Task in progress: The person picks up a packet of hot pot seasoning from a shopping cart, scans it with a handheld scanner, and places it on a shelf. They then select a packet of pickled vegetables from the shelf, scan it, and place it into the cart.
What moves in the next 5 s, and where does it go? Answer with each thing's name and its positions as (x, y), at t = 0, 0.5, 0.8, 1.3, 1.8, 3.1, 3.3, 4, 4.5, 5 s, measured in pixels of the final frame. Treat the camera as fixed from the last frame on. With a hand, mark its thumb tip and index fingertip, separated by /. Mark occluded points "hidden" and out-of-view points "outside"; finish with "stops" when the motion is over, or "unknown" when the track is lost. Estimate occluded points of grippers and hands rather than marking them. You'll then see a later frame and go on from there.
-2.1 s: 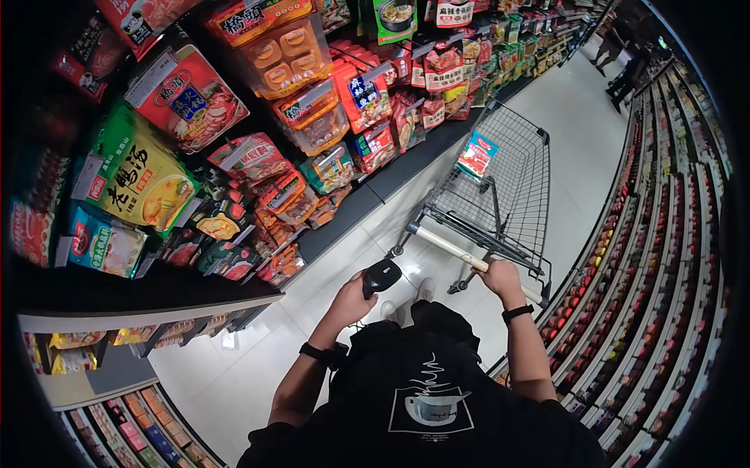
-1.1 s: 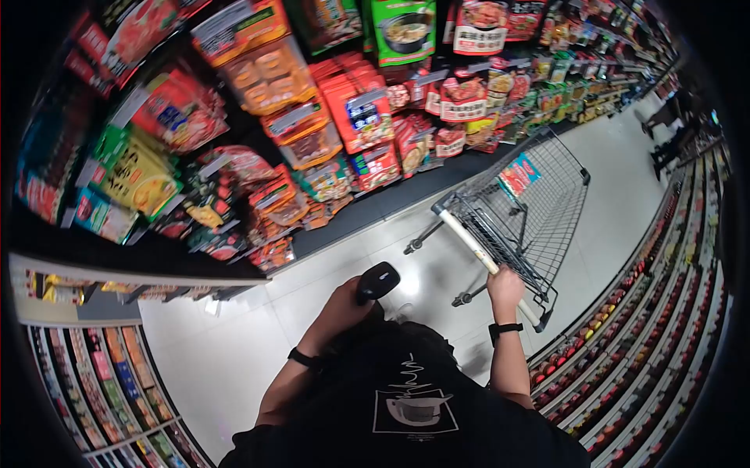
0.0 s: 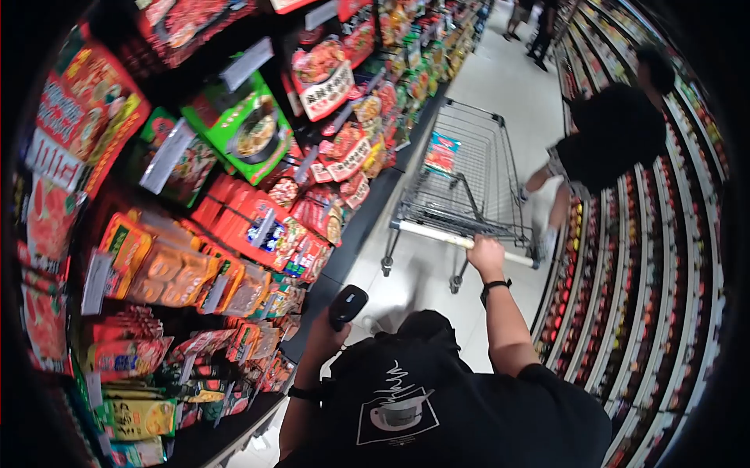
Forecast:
wire shopping cart: (466, 178) (474, 174) (481, 158) (483, 155) (473, 169) (494, 213) (498, 214) (501, 222) (504, 223) (506, 238)
black handheld barcode scanner: (346, 304) (362, 289) (389, 265) (426, 253) (420, 306) (450, 463) (456, 464) (452, 464) (454, 447) (453, 450)
left hand: (350, 325)/(344, 310) (364, 308)/(359, 292) (397, 282)/(389, 267) (437, 267)/(426, 258) (438, 317)/(421, 310) (467, 461)/(449, 465) (471, 462)/(454, 466) (470, 460)/(456, 464) (472, 446)/(455, 449) (469, 449)/(456, 451)
right hand: (473, 245)/(477, 244) (479, 237)/(483, 238) (486, 229)/(488, 231) (485, 228)/(488, 232) (483, 225)/(483, 217) (486, 237)/(489, 232) (487, 240)/(489, 235) (495, 250)/(496, 243) (490, 262)/(493, 254) (491, 278)/(494, 269)

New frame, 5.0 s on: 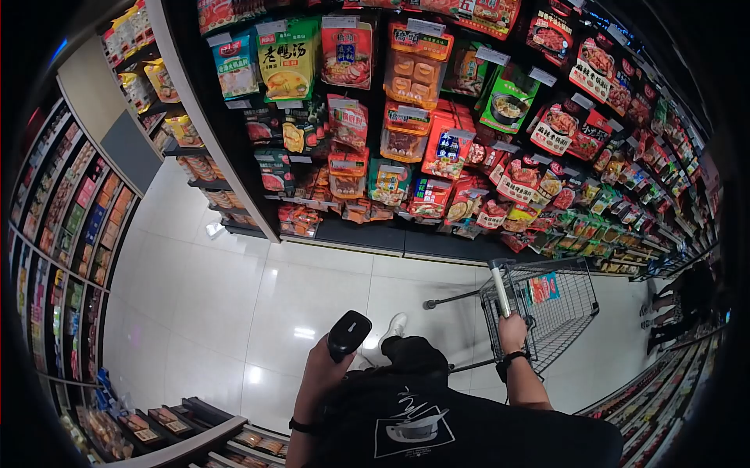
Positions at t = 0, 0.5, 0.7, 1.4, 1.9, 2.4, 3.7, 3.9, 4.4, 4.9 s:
wire shopping cart: (540, 307) (536, 311) (527, 316) (510, 319) (499, 309) (483, 299) (392, 260) (376, 257) (357, 262) (357, 266)
black handheld barcode scanner: (348, 333) (350, 335) (350, 335) (323, 330) (233, 316) (188, 254) (166, 191) (174, 181) (182, 185) (167, 211)
left hand: (353, 352)/(345, 339) (355, 355)/(348, 342) (354, 354)/(352, 339) (330, 348)/(324, 336) (246, 328)/(241, 318) (197, 264)/(197, 258) (166, 199)/(169, 198) (173, 190)/(176, 190) (178, 194)/(182, 194) (166, 224)/(170, 221)
right hand: (503, 318)/(510, 319) (491, 311)/(499, 314) (487, 307)/(492, 316) (451, 311)/(454, 318) (425, 285)/(429, 296) (408, 262)/(417, 274) (301, 211)/(313, 219) (282, 205)/(294, 214) (254, 210)/(265, 218) (254, 262)/(264, 265)

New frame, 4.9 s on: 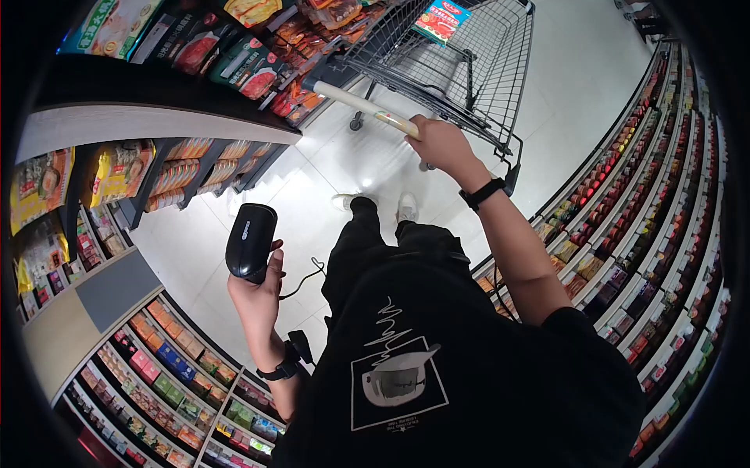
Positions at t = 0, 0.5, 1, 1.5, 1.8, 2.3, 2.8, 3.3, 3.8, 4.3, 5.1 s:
wire shopping cart: (445, 61) (458, 74) (457, 84) (451, 105) (436, 92) stops
black handheld barcode scanner: (251, 240) (299, 241) (225, 256) (202, 232) (244, 206) (254, 194) (242, 230) (245, 212) (254, 187) (267, 161) (260, 170)
blue and red hot pot seasoning packet: (441, 20) (441, 20) (441, 20) (441, 20) (441, 20) (441, 20) (425, 39) (426, 40) (436, 46) (445, 51) (450, 42)
left hand: (277, 251)/(270, 240) (326, 258)/(316, 247) (245, 269)/(246, 261) (221, 251)/(220, 241) (260, 228)/(259, 218) (278, 212)/(265, 196) (266, 241)/(253, 233) (265, 229)/(254, 211) (277, 204)/(268, 192) (293, 180)/(281, 164) (272, 209)/(270, 192)
right hand: (407, 138)/(416, 129) (448, 172)/(453, 166) (454, 201)/(454, 196) (433, 233)/(444, 210) (452, 123)/(449, 126) (429, 91)/(429, 98) (417, 70)/(429, 78) (421, 74)/(426, 79) (429, 82)/(430, 85) (435, 90)/(438, 85) (444, 76)/(397, 83)

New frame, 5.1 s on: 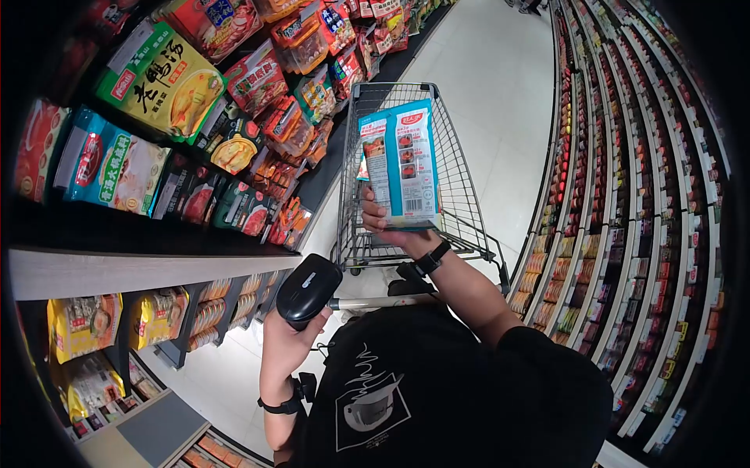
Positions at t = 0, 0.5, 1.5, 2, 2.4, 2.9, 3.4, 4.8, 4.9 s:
black handheld barcode scanner: (308, 289) (338, 277) (274, 303) (238, 383) (243, 411) (246, 410) (240, 415) (247, 429) (248, 429)
blue and red hot pot seasoning packet: (398, 165) (385, 180) (325, 187) (160, 186) (135, 191) (140, 184) (136, 186) hidden hidden
left hand: (326, 313)/(320, 302) (357, 297)/(352, 293) (295, 318)/(294, 317) (259, 386)/(255, 379) (259, 408)/(259, 405) (264, 409)/(264, 406) (256, 415)/(257, 411) (262, 427)/(272, 428) (261, 427)/(272, 427)
right hand: (403, 179)/(374, 198) (390, 192)/(360, 212) (348, 172)/(341, 182) (175, 164)/(192, 162) (143, 176)/(160, 172) (149, 172)/(168, 167) (145, 179)/(166, 173) unknown

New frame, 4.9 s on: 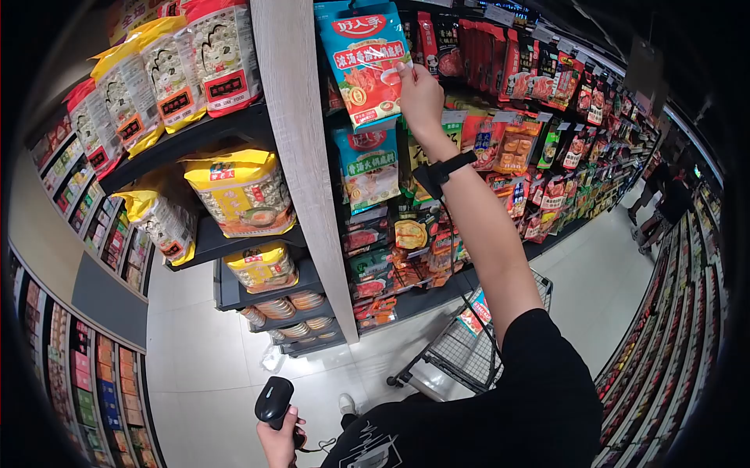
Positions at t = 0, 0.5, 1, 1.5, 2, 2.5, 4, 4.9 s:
wire shopping cart: (480, 335) (480, 335) (480, 335) (480, 335) (480, 335) (480, 335) (480, 335) (500, 335)
black handheld barcode scanner: (274, 400) (273, 398) (274, 397) (274, 397) (275, 396) (276, 395) (324, 349) (422, 335)
blue and red hot pot seasoning packet: (367, 63) (364, 49) (364, 52) (366, 46) (371, 43) (378, 37) (352, 76) hidden
left hand: (292, 408)/(296, 416) (292, 408)/(288, 406) (293, 407)/(292, 406) (293, 407)/(292, 407) (293, 406)/(292, 405) (295, 405)/(293, 403) (335, 364)/(333, 363) (426, 349)/(421, 347)
right hand: (401, 62)/(405, 73) (392, 49)/(395, 59) (394, 51)/(398, 39) (395, 44)/(403, 28) (401, 38)/(399, 27) (404, 34)/(399, 27) (467, 365)/(464, 362) (475, 389)/(471, 387)

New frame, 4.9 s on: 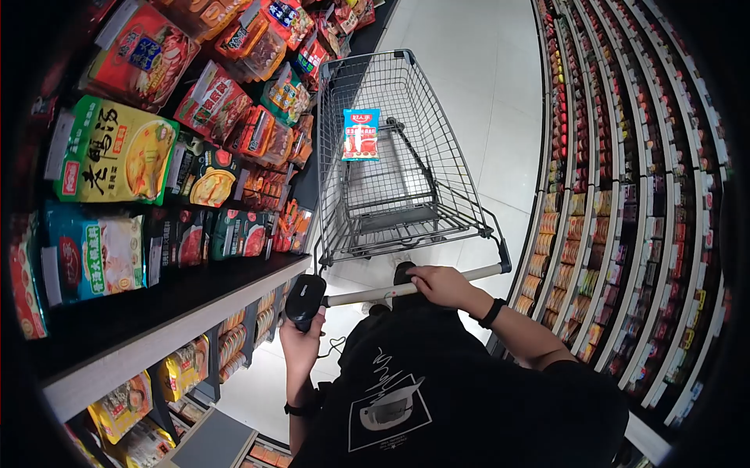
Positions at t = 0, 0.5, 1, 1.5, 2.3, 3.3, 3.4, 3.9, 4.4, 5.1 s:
wire shopping cart: (396, 175) (388, 143) (373, 134) (371, 145) (383, 183) stops
black handheld barcode scanner: (305, 300) (315, 284) (303, 292) (298, 305) (291, 345) (299, 427) (299, 426) (303, 420) stops
blue and red hot pot seasoning packet: (361, 135) (361, 135) (361, 135) (356, 133) (388, 148) (285, 318) (275, 312) (275, 308) (282, 309) (285, 310)
left hand: (322, 311)/(317, 309) (328, 291)/(314, 284) (326, 290)/(312, 295) (320, 307)/(302, 306) (310, 353)/(299, 349) (318, 437)/(304, 428) (319, 435)/(305, 427) (320, 427)/(316, 422) stops
right hand: (416, 279)/(412, 275) (384, 172)/(376, 177) (371, 151)/(376, 155) (353, 146)/(365, 146) (400, 176)/(400, 168) (286, 360)/(297, 374) (278, 355)/(290, 368) (277, 336)/(285, 361) (287, 339)/(292, 360) (288, 338)/(292, 358)

